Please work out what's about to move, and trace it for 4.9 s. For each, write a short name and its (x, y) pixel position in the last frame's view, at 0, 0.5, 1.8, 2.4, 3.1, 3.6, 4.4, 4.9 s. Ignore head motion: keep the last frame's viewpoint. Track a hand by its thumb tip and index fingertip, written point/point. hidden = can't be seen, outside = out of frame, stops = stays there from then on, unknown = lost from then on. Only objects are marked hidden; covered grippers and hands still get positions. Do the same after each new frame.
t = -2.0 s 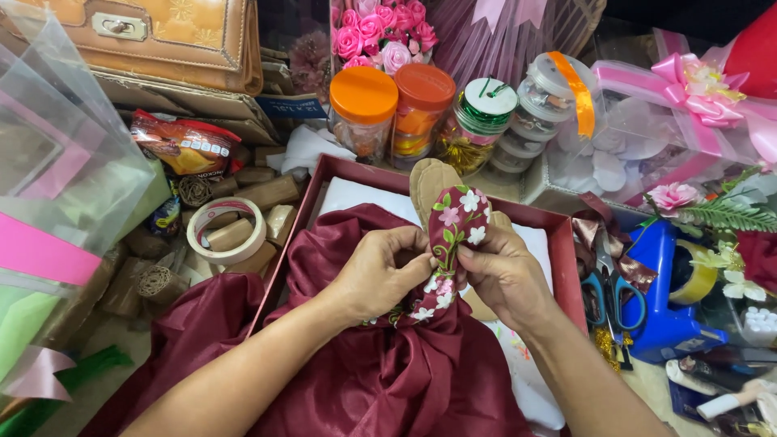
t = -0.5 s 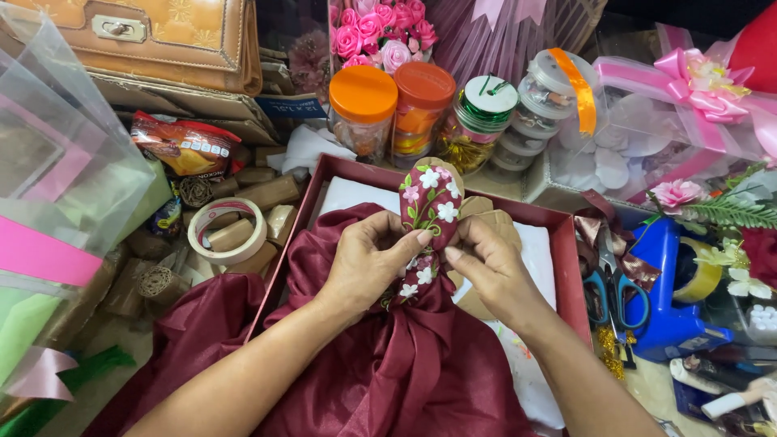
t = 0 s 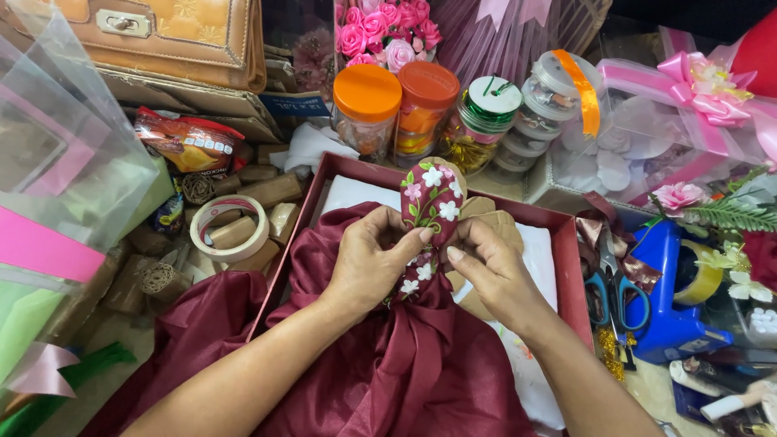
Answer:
maroon satin cloth with embroidered flowers: (391, 322) (395, 323) (394, 324) (396, 325) (396, 325) (397, 329) (397, 331) (376, 375)
left hand: (428, 230)/(417, 234) (425, 237)/(421, 241) (440, 235)/(434, 241) (440, 240)/(432, 246) (439, 241)/(434, 235) (443, 248)/(450, 236) (443, 249)/(438, 247) (479, 354)/(470, 277)
right hand: (452, 247)/(442, 248) (453, 241)/(446, 246) (462, 242)/(447, 261) (455, 247)/(443, 239) (458, 250)/(448, 254) (454, 252)/(432, 248) (466, 239)/(464, 232) (478, 302)/(491, 295)

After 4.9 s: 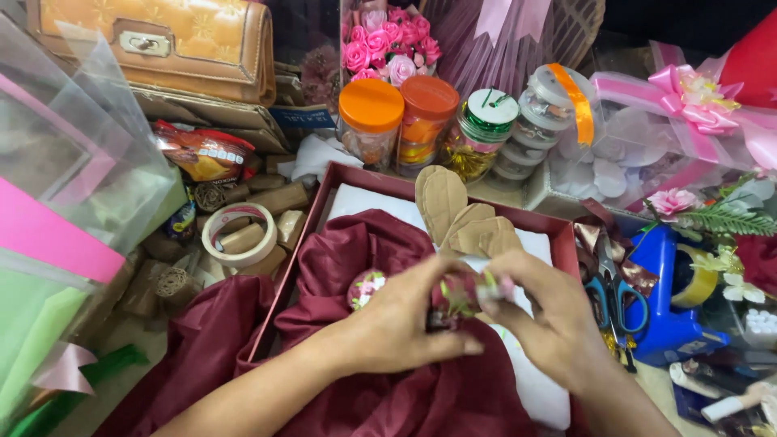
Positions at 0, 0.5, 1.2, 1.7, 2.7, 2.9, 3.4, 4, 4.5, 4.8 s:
maroon satin cloth with embroidered flowers: (382, 374) (401, 384) (419, 396) (419, 393) (431, 398) (430, 396) (418, 390) stops
left hand: (480, 352)/(471, 279) (420, 299)/(429, 295) (439, 336)/(442, 328) (440, 356)/(429, 349) (435, 368)/(410, 373) (429, 367)/(404, 377) (437, 345)/(446, 323) (425, 327)/(411, 330) (447, 361)/(428, 349) (432, 348)/(419, 348)
right hand: (479, 303)/(491, 296) (499, 391)/(470, 360) (452, 396)/(474, 353) (448, 374)/(475, 340) (456, 374)/(476, 360) (461, 375)/(480, 364) (460, 367)/(466, 338) (461, 360)/(468, 350) (459, 362)/(469, 349) (449, 356)/(461, 354)

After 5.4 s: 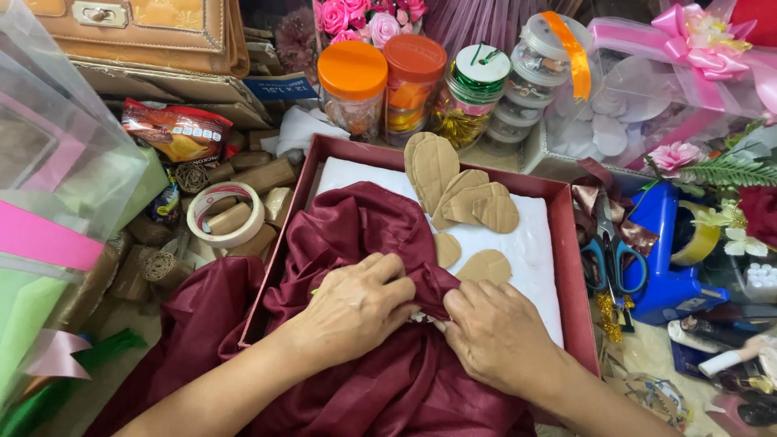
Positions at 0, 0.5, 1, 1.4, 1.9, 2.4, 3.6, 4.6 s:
maroon satin cloth with embroidered flowers: (404, 347) (411, 352) (413, 351) (416, 351) (411, 350) (394, 308) (390, 306) (386, 304)
left hand: (416, 305)/(401, 299) (446, 304)/(417, 304) (434, 311)/(420, 304) (429, 318)/(414, 315) (443, 314)/(435, 253) (453, 225)/(453, 190) (454, 230)/(447, 214) (435, 192)/(442, 200)
right hand: (441, 323)/(459, 318) (458, 335)/(467, 315) (448, 319)/(461, 308) (451, 329)/(468, 321) (488, 320)/(476, 284) (475, 191)/(472, 187) (461, 187)/(455, 181) (421, 231)/(400, 205)

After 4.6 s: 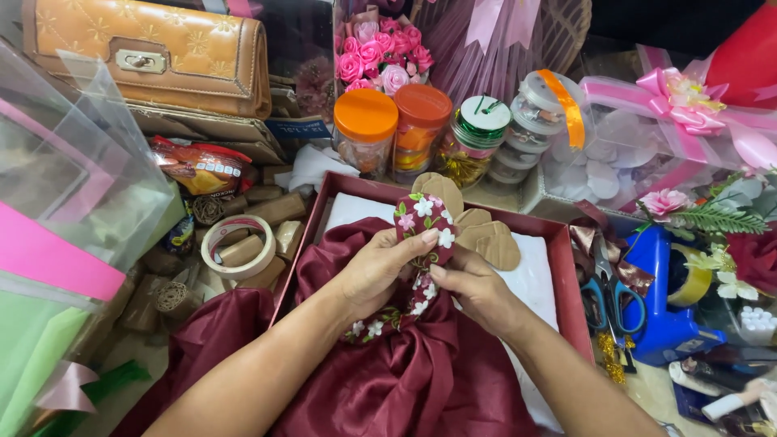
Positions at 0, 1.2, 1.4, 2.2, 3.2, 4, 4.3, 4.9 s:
left hand: (444, 232)/(450, 240) (434, 230)/(452, 230) (421, 224)/(435, 237) (430, 232)/(440, 242) (453, 268)/(453, 278) (453, 283)/(435, 305) (457, 305)/(437, 319) (457, 303)/(437, 311)
right hand: (430, 268)/(409, 242) (416, 268)/(405, 236) (409, 275)/(415, 295) (405, 282)/(401, 298) (468, 240)/(458, 230) (499, 221)/(481, 207) (446, 275)/(454, 262) (481, 227)/(486, 241)

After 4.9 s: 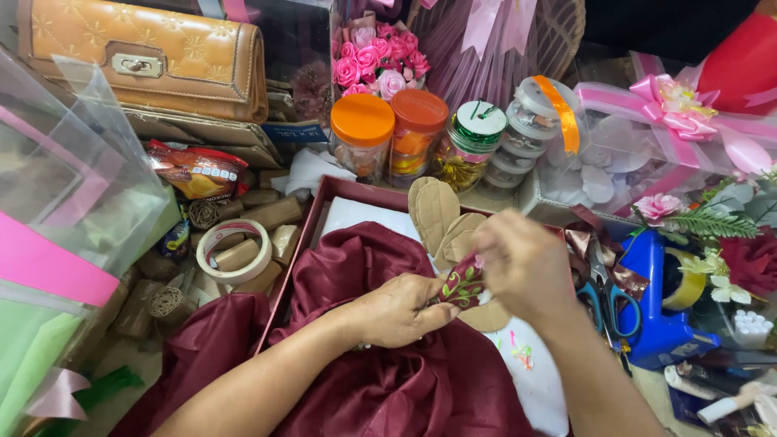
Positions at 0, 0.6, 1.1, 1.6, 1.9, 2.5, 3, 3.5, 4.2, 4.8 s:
left hand: (455, 309)/(435, 317) (455, 297)/(445, 296) (454, 287)/(438, 303) (453, 292)/(443, 302) (451, 295)/(448, 291) (458, 283)/(458, 269) (459, 274)/(449, 299) (471, 301)/(446, 309) (442, 275)/(442, 296) (456, 299)/(448, 307)
right hand: (479, 232)/(483, 246) (443, 240)/(468, 251) (450, 234)/(468, 255) (448, 241)/(475, 266) (451, 240)/(467, 249) (479, 219)/(478, 240) (530, 205)/(463, 213) (556, 205)/(474, 231) (439, 230)/(424, 241) (484, 230)/(475, 205)

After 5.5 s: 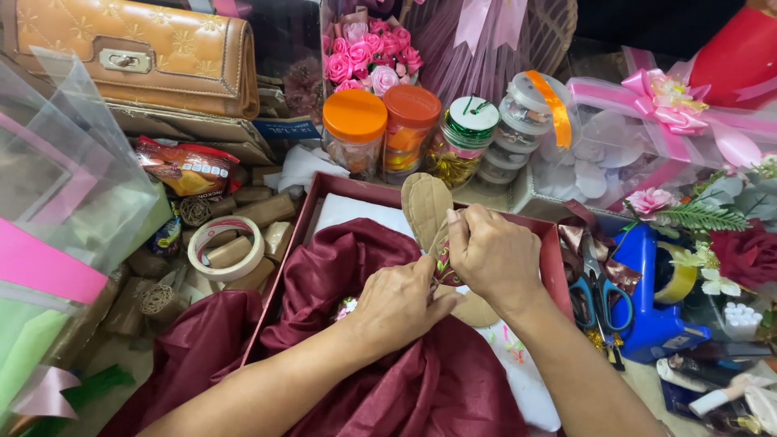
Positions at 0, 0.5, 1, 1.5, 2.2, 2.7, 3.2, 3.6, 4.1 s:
maroon satin cloth with embroidered flowers: (391, 358) (394, 360) (389, 345) (388, 342) (389, 338) (387, 338) (380, 350) (372, 354) (382, 349)
left hand: (452, 300)/(425, 286) (448, 290)/(429, 286) (455, 280)/(446, 300) (452, 268)/(441, 294) (444, 257)/(437, 292) (440, 253)/(430, 288) (431, 249)/(420, 258) (377, 334)/(355, 297) (399, 312)/(410, 296)
right hand: (452, 219)/(471, 232) (454, 223)/(472, 233) (456, 217)/(469, 232) (471, 213)/(441, 207) (456, 231)/(430, 208) (449, 228)/(432, 203) (427, 230)/(424, 210) (480, 207)/(446, 197) (475, 228)/(461, 225)

